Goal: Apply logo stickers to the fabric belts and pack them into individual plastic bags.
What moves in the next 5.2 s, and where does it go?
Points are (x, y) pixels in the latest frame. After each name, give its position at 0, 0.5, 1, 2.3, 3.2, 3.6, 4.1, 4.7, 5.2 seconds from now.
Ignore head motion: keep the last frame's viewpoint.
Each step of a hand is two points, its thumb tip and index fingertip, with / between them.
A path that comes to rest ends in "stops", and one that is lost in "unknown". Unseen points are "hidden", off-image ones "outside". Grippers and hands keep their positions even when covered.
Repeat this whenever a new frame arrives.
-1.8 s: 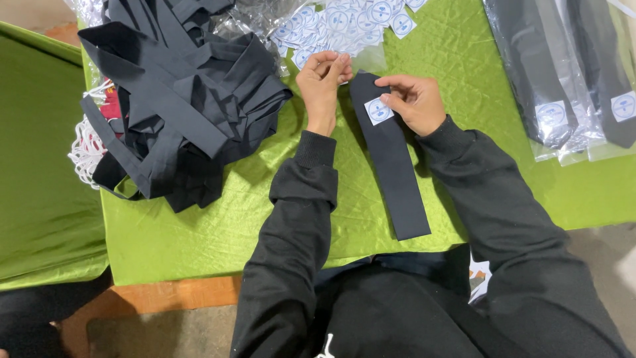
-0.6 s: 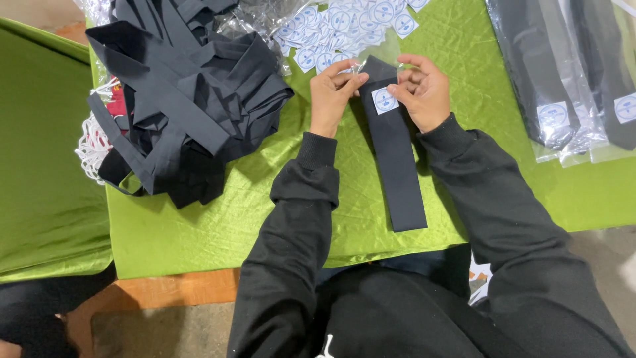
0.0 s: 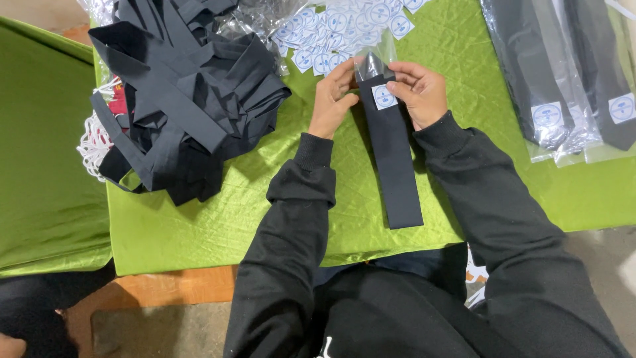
clear plastic sleeve bag: (373, 46) (377, 48) (374, 48) (376, 47) (372, 51) (366, 56) (366, 60) (369, 53) (369, 52)
left hand: (356, 97)/(364, 59) (362, 83)/(364, 69) (361, 89)/(364, 87) (360, 75)/(368, 72) (372, 86)/(367, 105) (367, 85)/(355, 106) (363, 73)/(369, 66) (359, 73)/(363, 59) (365, 76)/(355, 53)
right hand: (386, 84)/(389, 66) (391, 83)/(397, 62) (394, 80)/(408, 56) (399, 77)/(413, 54) (399, 75)/(417, 52) (391, 80)/(402, 59) (389, 77)/(397, 68) (384, 92)/(393, 52) (381, 96)/(399, 42)

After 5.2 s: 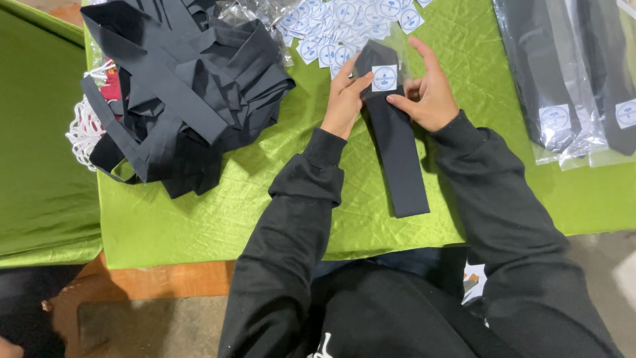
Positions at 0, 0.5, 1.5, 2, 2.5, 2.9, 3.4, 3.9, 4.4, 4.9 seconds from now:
dark fabric tie with logo sticker: (395, 130) (392, 119) (397, 124) (393, 125) (392, 108) (389, 101) (388, 83) (384, 78) (380, 69) (379, 64)
left hand: (372, 72)/(362, 49) (366, 74)/(353, 60) (371, 69)/(369, 58) (364, 61)/(356, 56) (372, 68)/(356, 61) stops
right hand: (388, 94)/(410, 39) (391, 91)/(417, 36) (391, 81)/(401, 58) (390, 106)/(403, 43) (390, 91)/(417, 36) (387, 104)/(412, 37) (391, 90)/(425, 30) (389, 108)/(410, 39) (389, 101)/(409, 42) (390, 91)/(411, 41)

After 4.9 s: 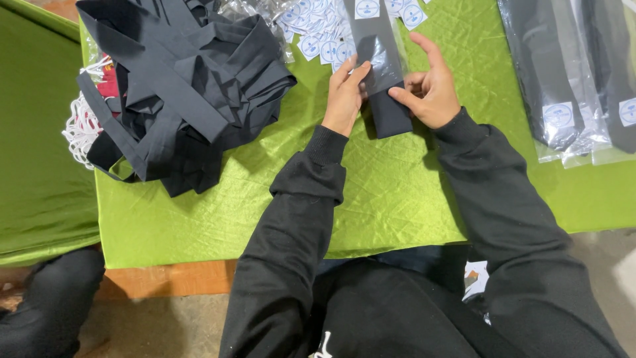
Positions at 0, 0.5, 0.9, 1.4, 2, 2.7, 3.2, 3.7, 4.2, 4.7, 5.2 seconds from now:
dark fabric tie with logo sticker: (379, 60) (379, 56) (378, 55) (379, 53) (356, 94) (358, 88) (356, 79) (366, 83) (375, 86) (381, 91) (385, 96)
clear plastic sleeve bag: (375, 42) (375, 42) (375, 43) (377, 45) (394, 73) (388, 73) (381, 72) (386, 76) (389, 81) (386, 87) (387, 91)
left hand: (367, 64)/(358, 52) (368, 65)/(358, 53) (367, 64)/(356, 53) (370, 66)/(371, 50) (297, 101)/(300, 69) (304, 102)/(284, 55) (305, 89)/(284, 53) (269, 74)/(290, 54) (296, 87)/(296, 61) (291, 81)/(296, 65) (301, 94)/(288, 65)
right hand: (391, 87)/(411, 36) (392, 85)/(414, 34) (386, 100)/(405, 37) (392, 97)/(402, 41) (459, 53)/(499, 15) (471, 50)/(468, 33) (465, 48)/(469, 32) (477, 49)/(476, 31) (486, 44)/(481, 41) (478, 49)/(478, 42) (470, 59)/(467, 45)

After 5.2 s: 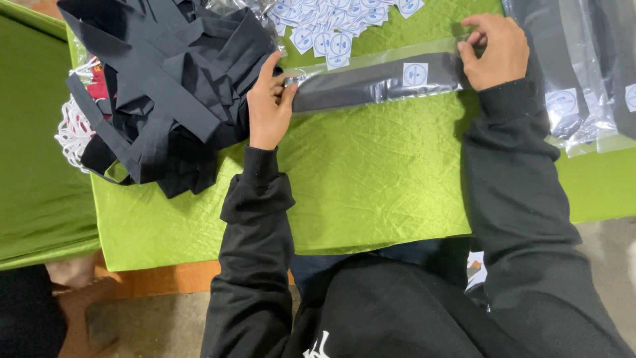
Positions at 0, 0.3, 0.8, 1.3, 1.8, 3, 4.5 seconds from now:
dark fabric tie with logo sticker: (380, 83) (378, 81) (376, 80) (378, 79) (377, 79) (357, 85) (376, 86)
left hand: (292, 84)/(278, 54) (317, 79)/(312, 63) (351, 93)/(348, 62) (348, 88)/(339, 58) (350, 89)/(340, 59) (285, 79)/(286, 73) (281, 83)/(286, 71)
right hand: (466, 41)/(464, 26) (461, 30)/(458, 28) (385, 69)/(381, 41) (350, 95)/(345, 61) (387, 77)/(389, 45) (453, 56)/(454, 44) (455, 51)/(448, 44)

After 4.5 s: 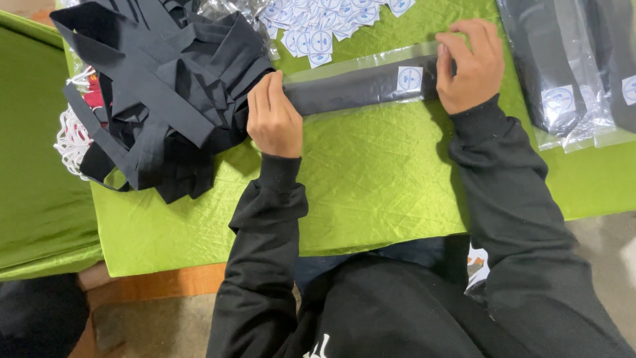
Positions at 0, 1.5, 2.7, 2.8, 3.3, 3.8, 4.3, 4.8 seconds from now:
dark fabric tie with logo sticker: (370, 86) (371, 84) (372, 84) (373, 84) (370, 87) (370, 91) (376, 98) (377, 102)
clear plastic sleeve bag: (374, 82) (375, 80) (377, 80) (377, 80) (376, 82) (374, 87) (379, 94) (381, 97)
left hand: (274, 85)/(278, 73) (356, 103)/(341, 71) (357, 104)/(342, 71) (356, 105)/(341, 71) (350, 106)/(323, 68) (290, 99)/(280, 82) (294, 100)/(272, 75) (289, 102)/(292, 105)
right hand: (449, 47)/(442, 41) (408, 70)/(425, 34) (388, 86)/(406, 45) (404, 73)/(420, 38) (449, 58)/(453, 28) (448, 61)/(444, 38) (442, 58)/(448, 39) (438, 62)/(455, 50)

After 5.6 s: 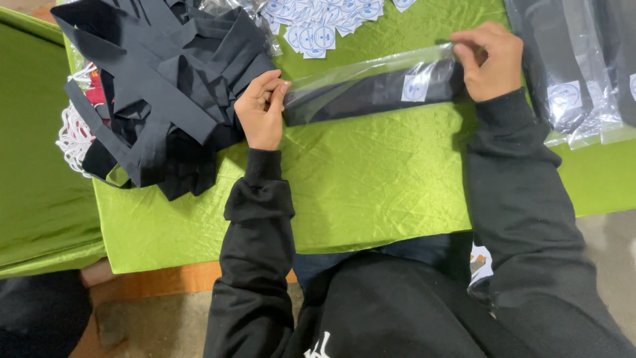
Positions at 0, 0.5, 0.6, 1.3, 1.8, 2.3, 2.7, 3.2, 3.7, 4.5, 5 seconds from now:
dark fabric tie with logo sticker: (376, 93) (385, 88) (386, 89) (377, 70) (379, 70) (382, 69) (384, 68) (382, 68) (380, 68) (377, 68) (368, 72)
clear plastic sleeve bag: (378, 86) (391, 89) (391, 91) (382, 73) (383, 72) (386, 71) (387, 70) (386, 70) (385, 68) (381, 68) (373, 72)
left hand: (283, 84)/(279, 74) (270, 86)/(276, 83) (286, 86)/(283, 84) (282, 86)/(280, 73) (317, 94)/(303, 77) (313, 93)/(302, 73) (332, 101)/(324, 78) (330, 97)/(320, 72) (349, 108)/(340, 72) (355, 110)/(342, 72) (296, 87)/(286, 72)
right hand: (459, 43)/(453, 39) (495, 49)/(477, 53) (486, 47)/(473, 55) (480, 36)/(473, 32) (425, 86)/(443, 37) (430, 73)/(442, 36) (429, 71)/(443, 32) (428, 59)/(443, 22) (334, 102)/(330, 66) (409, 66)/(437, 26) (426, 59)/(425, 39)

